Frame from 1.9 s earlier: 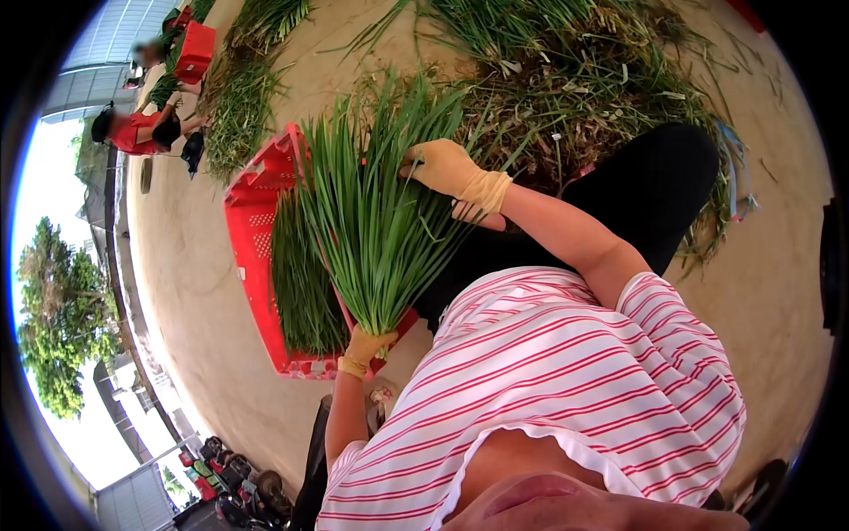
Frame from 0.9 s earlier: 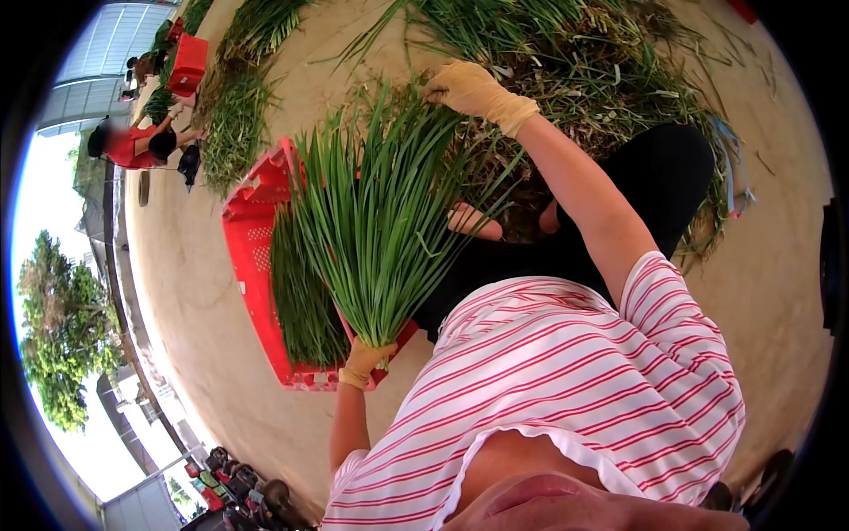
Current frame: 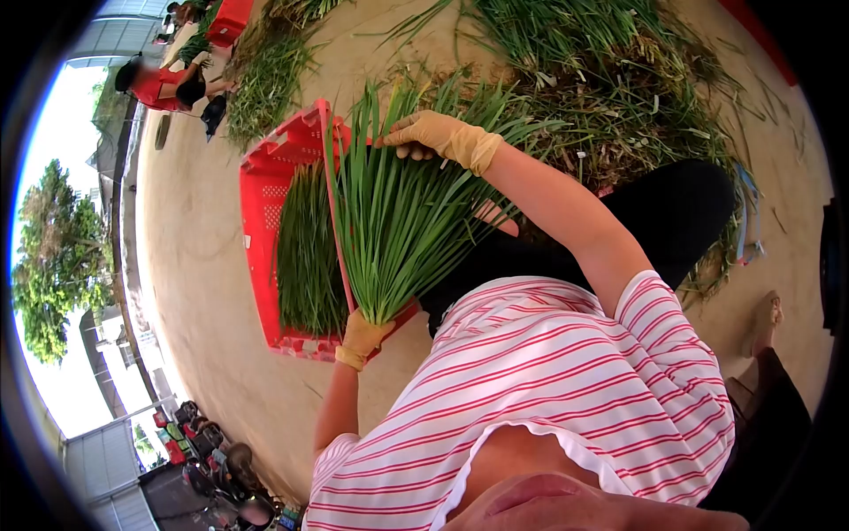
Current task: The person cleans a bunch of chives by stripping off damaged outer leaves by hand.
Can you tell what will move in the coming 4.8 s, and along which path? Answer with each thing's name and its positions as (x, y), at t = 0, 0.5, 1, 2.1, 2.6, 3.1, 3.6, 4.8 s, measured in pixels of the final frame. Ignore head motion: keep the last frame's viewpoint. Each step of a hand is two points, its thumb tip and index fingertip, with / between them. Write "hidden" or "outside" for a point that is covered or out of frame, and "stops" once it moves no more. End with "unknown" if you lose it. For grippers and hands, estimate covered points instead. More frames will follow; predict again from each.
bunch of green chives: (398, 206) (396, 195) (409, 45) (473, 91) (391, 185) (393, 187) (394, 185) (412, 186)
single yellowed chive leaf: hidden (443, 78) (617, 263) hidden hidden hidden hidden hidden
left hand: (392, 321)/(386, 304) (348, 288)/(342, 269) (299, 95)/(297, 86) (425, 236)/(459, 212) (383, 316)/(394, 299) (393, 321)/(403, 301) (395, 317)/(405, 299) (405, 314)/(416, 305)
right hand: (386, 138)/(383, 144) (405, 119)/(392, 112) (545, 204)/(561, 194) (445, 197)/(434, 166) (513, 201)/(519, 202) (490, 138)/(484, 146) (477, 146)/(467, 149) (473, 136)/(472, 142)

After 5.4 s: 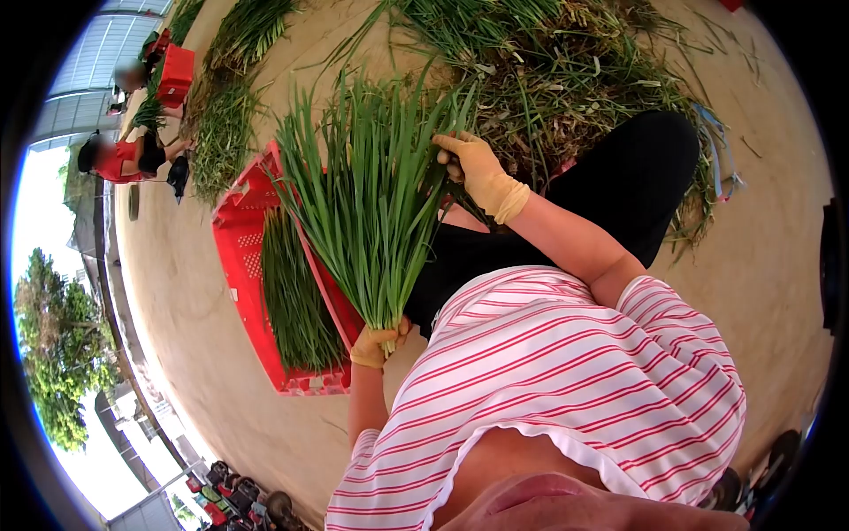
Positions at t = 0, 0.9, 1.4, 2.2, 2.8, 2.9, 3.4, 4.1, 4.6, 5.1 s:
right hand: (443, 135)/(441, 139) (457, 111)/(449, 111) (473, 99)/(457, 102) (478, 76)/(466, 80) (419, 105)/(424, 104) (414, 117)/(418, 119) (422, 121)/(420, 123) (379, 108)/(369, 104) (425, 51)/(417, 49) (419, 91)/(415, 95)

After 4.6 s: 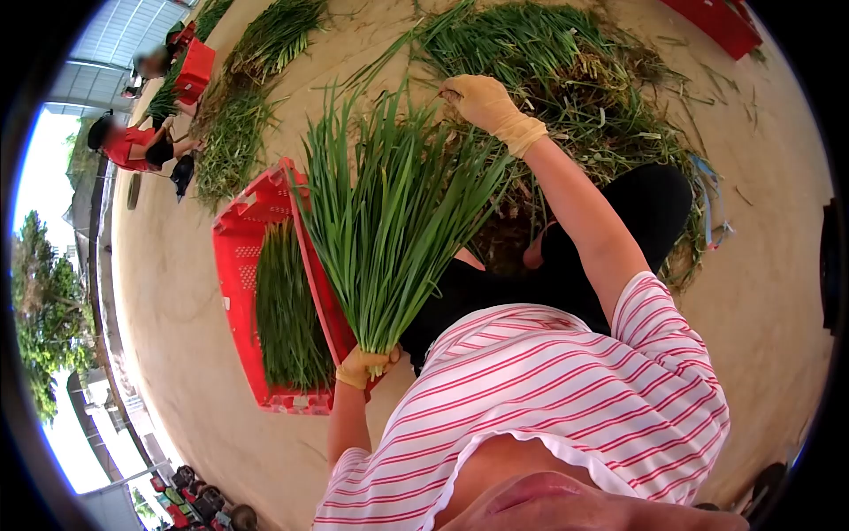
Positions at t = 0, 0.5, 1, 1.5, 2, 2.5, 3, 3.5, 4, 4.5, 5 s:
right hand: (449, 93)/(441, 89) (441, 132)/(435, 134) (424, 152)/(434, 153) (439, 145)/(427, 150) (441, 138)/(437, 133) (448, 151)/(439, 141) (441, 132)/(431, 130) (424, 152)/(420, 160) (484, 88)/(474, 90) (449, 126)/(441, 133) (428, 135)/(421, 142)

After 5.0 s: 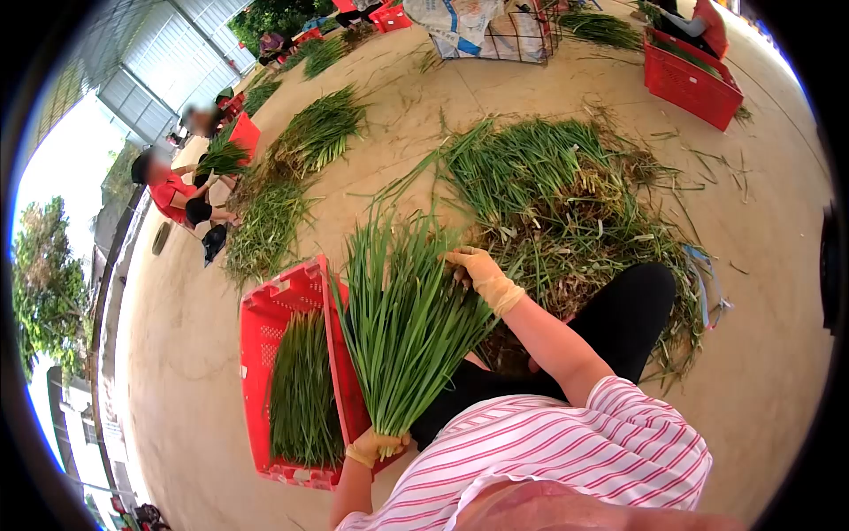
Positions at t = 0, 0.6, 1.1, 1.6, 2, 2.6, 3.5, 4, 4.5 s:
right hand: (449, 252)/(443, 258) (429, 319)/(422, 308) (441, 284)/(435, 279) (426, 311)/(425, 314) (520, 218)/(508, 229) (452, 242)/(455, 236) (462, 228)/(455, 233) (444, 287)/(442, 278) (448, 236)/(439, 239)

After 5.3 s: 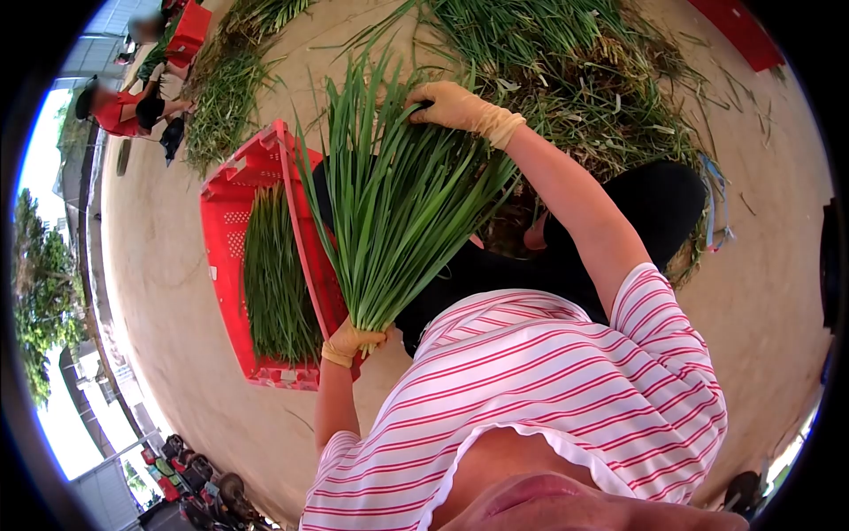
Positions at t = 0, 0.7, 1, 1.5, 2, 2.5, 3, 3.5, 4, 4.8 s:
bunch of green chives: (390, 206) (395, 200) (398, 196) (403, 183) (409, 154) (410, 153) (456, 14) (486, 81) (404, 138) (392, 122)
left hand: (384, 340)/(388, 316) (384, 344)/(387, 319) (384, 339)/(389, 322) (373, 351)/(376, 329) (369, 361)/(370, 342) (367, 351)/(368, 328) (482, 152)/(493, 133) (492, 162)/(465, 129) (417, 132)/(431, 128) (424, 144)/(427, 112)
right hand: (414, 119)/(406, 109) (425, 59)/(427, 50) (406, 6)/outside unknown

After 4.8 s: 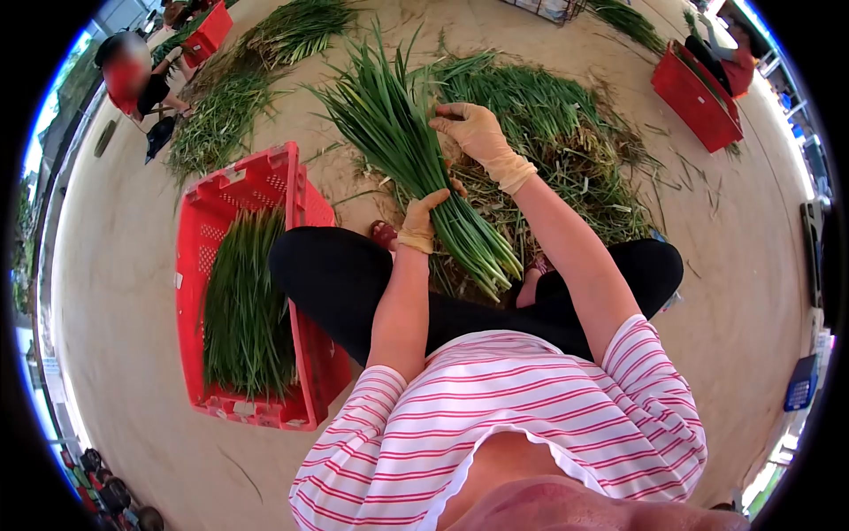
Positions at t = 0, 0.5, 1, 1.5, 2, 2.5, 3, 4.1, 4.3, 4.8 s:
bunch of green chives: (419, 166) (411, 181) (407, 182) (408, 192) (414, 192) (411, 192) (418, 191) (423, 163) stops
left hand: (445, 190)/(448, 165) (416, 176)/(417, 147) (368, 160)/(400, 123) (374, 168)/(391, 139) (388, 171)/(410, 142) (386, 175)/(418, 144) (392, 175)/(416, 150) (440, 171)/(441, 156) stops
right hand: (439, 119)/(438, 113) (487, 121)/(484, 110) (467, 187)/(455, 194) (454, 207)/(446, 169) (461, 164)/(462, 145) (451, 200)/(442, 194) (409, 119)/(415, 112) (381, 100)/(384, 97) (381, 97)/(380, 96) (385, 112)/(379, 110)

